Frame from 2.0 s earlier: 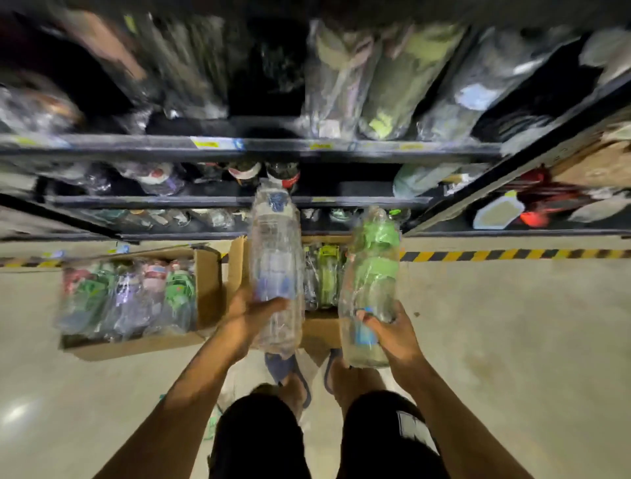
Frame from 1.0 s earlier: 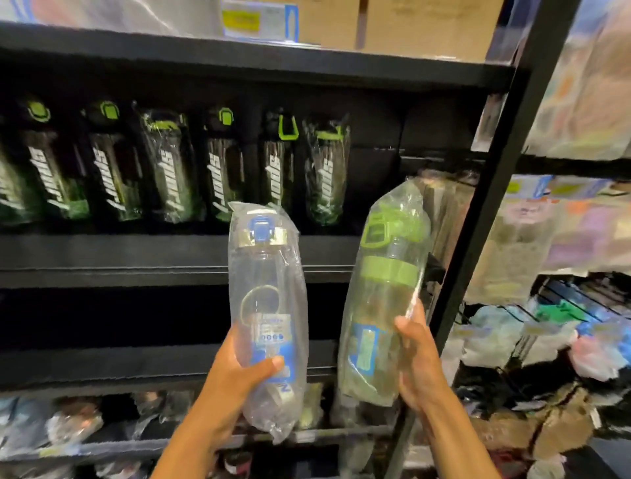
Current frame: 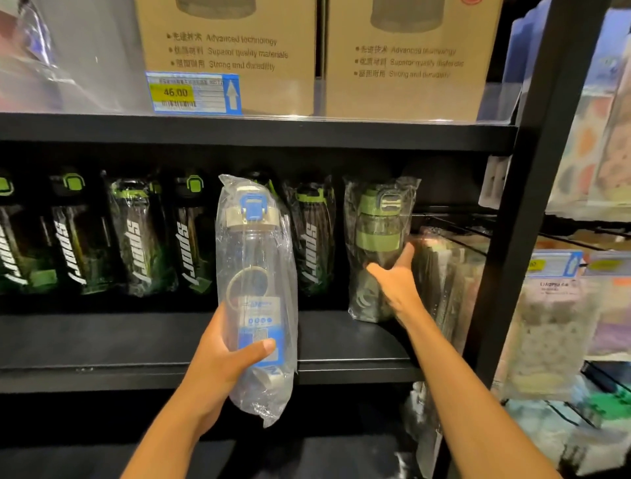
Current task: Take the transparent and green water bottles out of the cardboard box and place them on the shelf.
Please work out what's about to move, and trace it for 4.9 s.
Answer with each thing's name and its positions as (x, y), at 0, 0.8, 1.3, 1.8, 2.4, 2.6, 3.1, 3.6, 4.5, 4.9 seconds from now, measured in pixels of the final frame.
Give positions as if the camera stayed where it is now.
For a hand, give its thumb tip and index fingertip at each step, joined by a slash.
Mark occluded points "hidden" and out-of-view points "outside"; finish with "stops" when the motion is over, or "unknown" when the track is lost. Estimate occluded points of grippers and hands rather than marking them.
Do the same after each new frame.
clear bottle with white lid and blue button: (257, 296) (260, 294) (258, 285) (275, 276) (360, 263) (386, 255) (380, 256) (383, 255) (373, 304) hidden
clear bottle with green lid and band: (380, 249) (372, 236) (370, 239) (349, 225) (349, 225) (349, 225) (349, 225) (349, 225) hidden hidden
left hand: (276, 348)/(259, 292) (284, 340)/(263, 292) (283, 332)/(263, 290) (296, 317)/(277, 283) (340, 329)/(325, 270) (317, 355)/(317, 318) (320, 373)/(319, 336) (321, 372)/(320, 340) outside outside
right hand: (366, 264)/(408, 240) (354, 261)/(375, 245) (352, 255)/(377, 239) (354, 255)/(390, 239) (342, 301)/(357, 268) (364, 286)/(382, 265) (363, 279)/(387, 259) (367, 298)/(390, 272) outside outside

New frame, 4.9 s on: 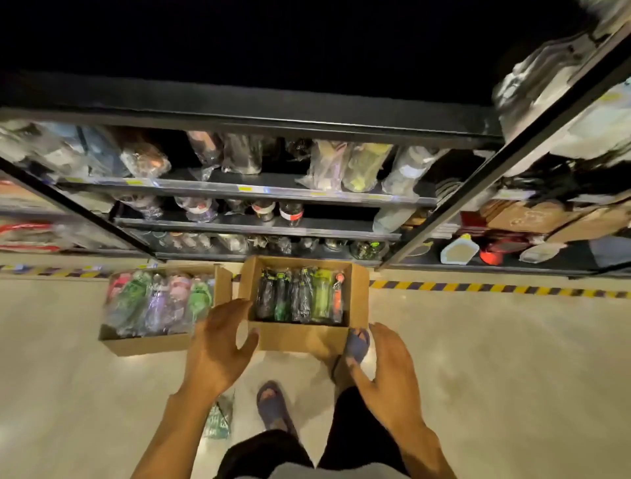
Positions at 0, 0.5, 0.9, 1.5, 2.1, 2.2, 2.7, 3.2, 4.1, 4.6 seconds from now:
gray Hi bottle with black and green lid: (265, 294) (265, 294) (265, 294) (267, 292) (269, 295) (269, 294) (268, 279) (252, 264) (308, 1) outside
gray Hi bottle with black and green lid: (303, 295) (303, 295) (303, 295) (301, 287) (302, 292) (303, 292) (308, 285) (318, 272) (453, 38) outside
left hand: (256, 329)/(249, 307) (263, 346)/(253, 329) (275, 305)/(269, 299) (276, 308)/(259, 294) (278, 306)/(263, 298) (278, 306)/(262, 299) (277, 291)/(271, 285) (262, 275)/(242, 258) (324, 32)/outside outside
right hand: (348, 351)/(359, 326) (316, 333)/(326, 312) (300, 309)/(311, 298) (288, 302)/(305, 300) (295, 307)/(306, 302) (296, 306)/(307, 302) (304, 305)/(309, 292) (305, 298)/(321, 274) (467, 44)/(474, 15) outside

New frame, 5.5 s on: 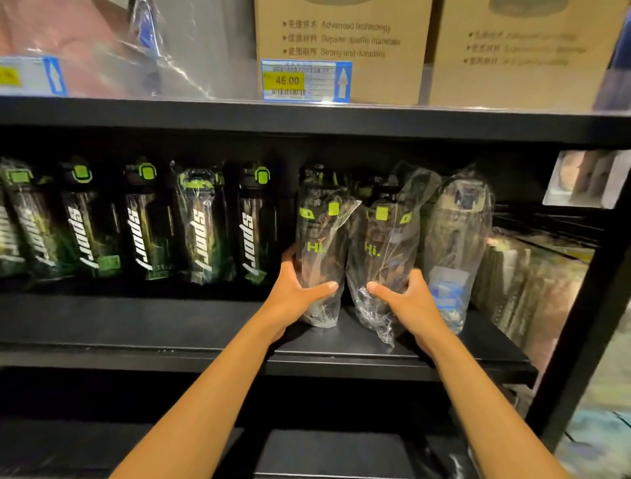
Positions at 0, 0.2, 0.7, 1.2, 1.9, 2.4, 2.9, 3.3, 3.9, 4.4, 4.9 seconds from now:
left hand: (337, 281)/(300, 253) (336, 289)/(297, 252) (331, 295)/(307, 266) (329, 296)/(306, 271) (316, 298)/(283, 261) (228, 457)/(234, 408) outside unknown
right hand: (368, 282)/(389, 277) (361, 287)/(388, 279) (365, 288)/(389, 280) (367, 290)/(389, 280) (373, 291)/(399, 275) (340, 474)/(367, 432) outside unknown

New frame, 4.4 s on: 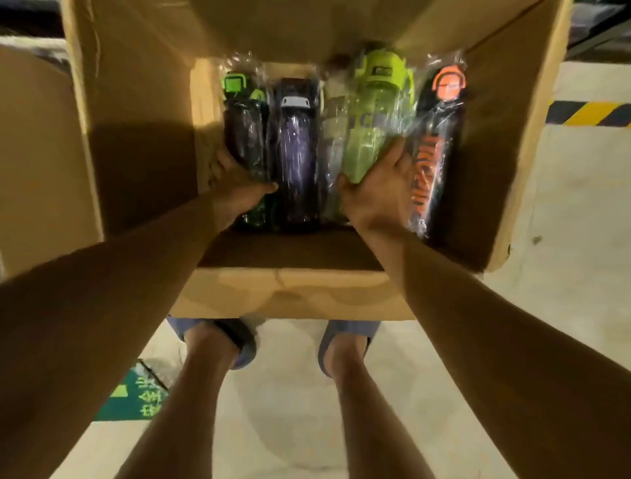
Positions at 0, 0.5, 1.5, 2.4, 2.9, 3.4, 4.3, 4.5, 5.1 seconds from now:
dark green sport bottle: (246, 148) (211, 140) hidden hidden hidden hidden hidden hidden hidden
lime green bottle: (373, 133) (358, 148) hidden hidden hidden hidden hidden hidden hidden
left hand: (287, 185)/(227, 152) (240, 185)/(197, 145) unknown
right hand: (338, 173)/(398, 141) (322, 188)/(377, 159) unknown

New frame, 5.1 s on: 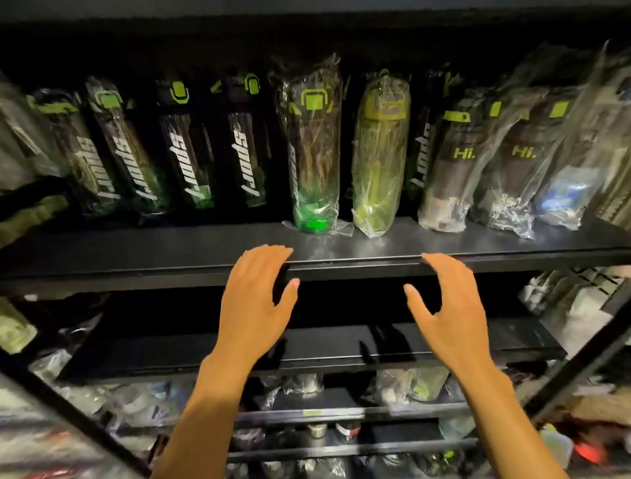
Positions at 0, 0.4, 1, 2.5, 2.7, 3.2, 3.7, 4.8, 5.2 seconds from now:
purple bottle: outside outside outside outside outside outside outside (169, 181) (192, 186)
gray bottle with orange lettering: outside outside outside outside outside outside outside (251, 186) (258, 177)
left hand: (294, 277)/(289, 251) (340, 470)/(328, 430) outside outside outside outside outside (125, 202)/(116, 167) (173, 207)/(150, 178)
right hand: (409, 285)/(424, 258) (440, 458)/(454, 417) outside outside outside outside outside (189, 216)/(239, 176) (221, 205)/(251, 182)

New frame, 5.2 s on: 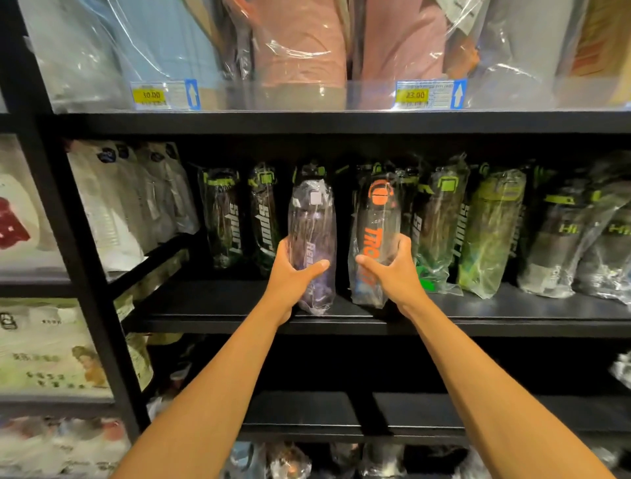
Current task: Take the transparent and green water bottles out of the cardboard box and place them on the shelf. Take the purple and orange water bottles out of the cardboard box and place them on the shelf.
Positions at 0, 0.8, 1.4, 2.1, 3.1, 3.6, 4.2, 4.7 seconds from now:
gray bottle with orange lettering: (376, 240) (374, 235) (364, 249) (364, 249) hidden hidden hidden hidden
left hand: (328, 261)/(300, 237) (334, 256)/(305, 242) (316, 302)/(297, 272) outside outside outside outside outside
right hand: (363, 261)/(384, 243) (360, 265)/(378, 253) (381, 281)/(404, 255) outside outside outside outside outside

